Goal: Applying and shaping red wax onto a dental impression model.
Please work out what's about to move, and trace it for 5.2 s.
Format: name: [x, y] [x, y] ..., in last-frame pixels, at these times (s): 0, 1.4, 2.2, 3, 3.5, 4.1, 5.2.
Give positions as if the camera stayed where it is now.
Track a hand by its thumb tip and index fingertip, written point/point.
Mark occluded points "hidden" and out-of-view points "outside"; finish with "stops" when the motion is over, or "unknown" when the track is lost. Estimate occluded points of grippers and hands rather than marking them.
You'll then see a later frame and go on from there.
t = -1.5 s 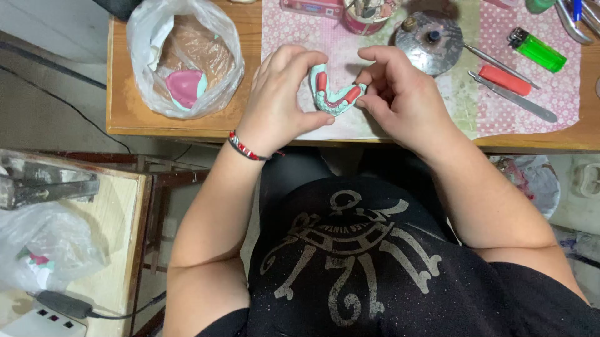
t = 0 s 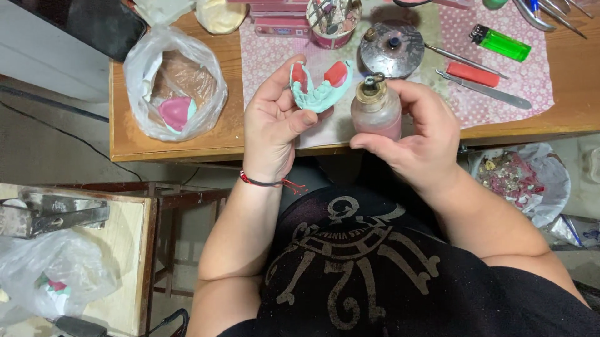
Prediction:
mint green dental model: [321, 92] [311, 94] [307, 94] [300, 82] [298, 82] [298, 81] [296, 88]
alcohol torch bottle with pink liquid: [376, 110] [370, 111] [379, 101] [336, 114] [336, 113] [342, 107] [538, 61]
small red wax block: [299, 75] [290, 76] [284, 77] [300, 78] [300, 79] [297, 77] [289, 78]
left hand: [316, 116]/[297, 61] [306, 119]/[286, 67] [304, 114]/[287, 69] [321, 101]/[269, 71] [319, 101]/[267, 71] [322, 102]/[267, 72] [320, 107]/[269, 75]
right hand: [354, 143]/[386, 88] [346, 145]/[380, 86] [356, 136]/[394, 77] [316, 144]/[345, 90] [315, 145]/[345, 91] [321, 142]/[352, 85] [523, 75]/[557, 38]

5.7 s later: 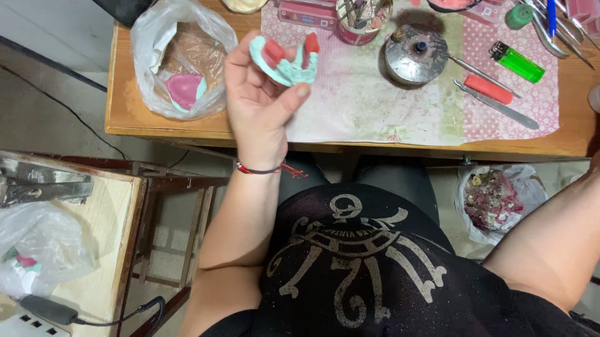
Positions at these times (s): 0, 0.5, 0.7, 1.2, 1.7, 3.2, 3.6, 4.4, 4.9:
mint green dental model: [285, 66] [179, 71] [116, 86] [58, 137] [49, 150] [163, 84] [129, 102] [180, 102] [205, 105]
clear plastic bag holding a pink-topped dental cast: [182, 60] [182, 60] [182, 60] [146, 57] [79, 79] stops
small red wax block: [274, 51] [155, 56] [86, 76] [28, 131] [20, 144] [186, 78] [185, 71] [184, 54] [188, 75]
left hand: [308, 90]/[256, 41] [199, 91]/[139, 47] [137, 103]/[72, 66] [81, 147]/[19, 122] [72, 159]/[10, 137] [165, 116]/[171, 80] [150, 120]/[119, 72] [167, 113]/[167, 72] [183, 106]/[203, 73]

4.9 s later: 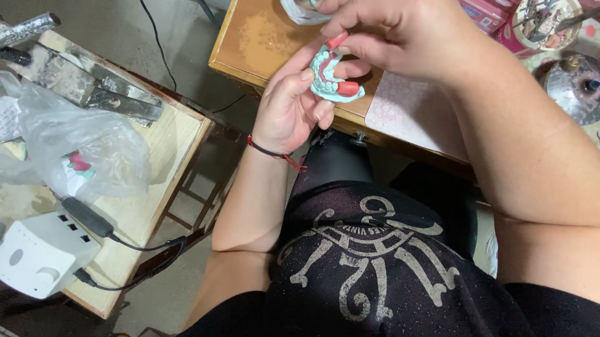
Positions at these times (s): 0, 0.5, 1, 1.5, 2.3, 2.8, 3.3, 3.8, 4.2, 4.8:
mint green dental model: [329, 77] [332, 79] [329, 78] [331, 77] [332, 79] [321, 69] [298, 54] [304, 55] [316, 50] [307, 59]
small red wax block: [337, 40] [337, 43] [340, 45] [341, 44] [336, 49] [323, 42] [306, 47] hidden hidden hidden
left hand: [313, 72]/[336, 41] [315, 72]/[335, 49] [310, 71]/[338, 43] [311, 68]/[340, 53] [314, 71]/[331, 32] [310, 76]/[324, 40] [312, 88]/[287, 26] [299, 82]/[311, 25] [296, 70]/[317, 44] [306, 85]/[308, 43]
right hand: [340, 45]/[328, 41] [337, 49]/[329, 42] [355, 39]/[335, 19] [350, 46]/[341, 32] [341, 58]/[332, 52] [351, 50]/[333, 41] [339, 73]/[310, 51] [353, 69]/[341, 57] [364, 63]/[340, 56] [334, 46]/[319, 50]

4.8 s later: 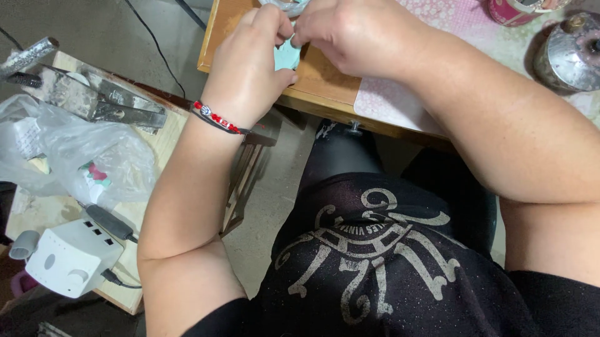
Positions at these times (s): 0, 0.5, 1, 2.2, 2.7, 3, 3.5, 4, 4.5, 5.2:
mint green dental model: [287, 53] [284, 51] [282, 54] [274, 58] [276, 63] [277, 59] [278, 58] [279, 56] [273, 55] [277, 40]
left hand: [290, 80]/[285, 38] [253, 69]/[285, 58] [255, 61]/[283, 60] [235, 86]/[258, 57] [252, 67]/[264, 69] [250, 70]/[267, 64] [252, 75]/[266, 61] [249, 81]/[264, 60] [264, 85]/[260, 71] [292, 47]/[277, 22]
right hand: [312, 37]/[297, 43] [316, 34]/[294, 42] [320, 34]/[292, 44] [310, 29]/[289, 39] [311, 34]/[282, 49] [317, 33]/[284, 48] [320, 32]/[288, 44] [333, 31]/[311, 37] [297, 191]/[296, 175] [340, 119]/[357, 53]

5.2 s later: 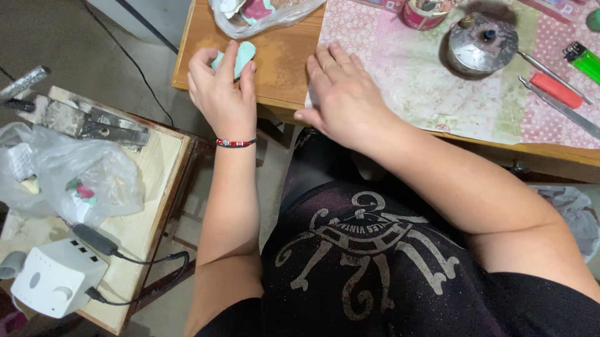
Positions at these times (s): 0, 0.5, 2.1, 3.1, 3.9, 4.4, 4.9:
left hand: [250, 64]/[234, 45] [344, 127]/[333, 67] outside outside outside outside outside
right hand: [295, 120]/[302, 64] [304, 116]/[305, 113] outside outside outside unknown

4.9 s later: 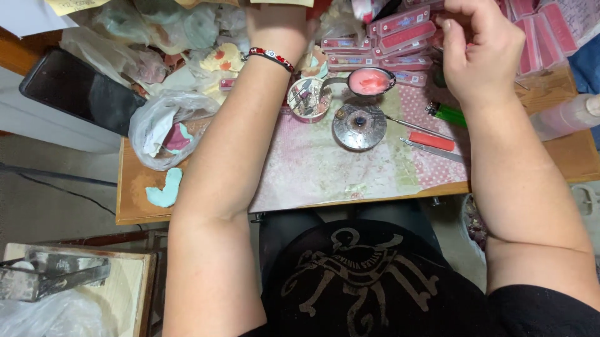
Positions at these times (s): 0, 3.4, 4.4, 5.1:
flat red wax sheet: [322, 7] [313, 16] [279, 62] [387, 198]
left hand: [313, 14]/outside [280, 4]/outside [248, 83]/[242, 77] [365, 234]/[368, 228]
right hand: [457, 20]/[447, 8] [453, 69]/[452, 76] unknown

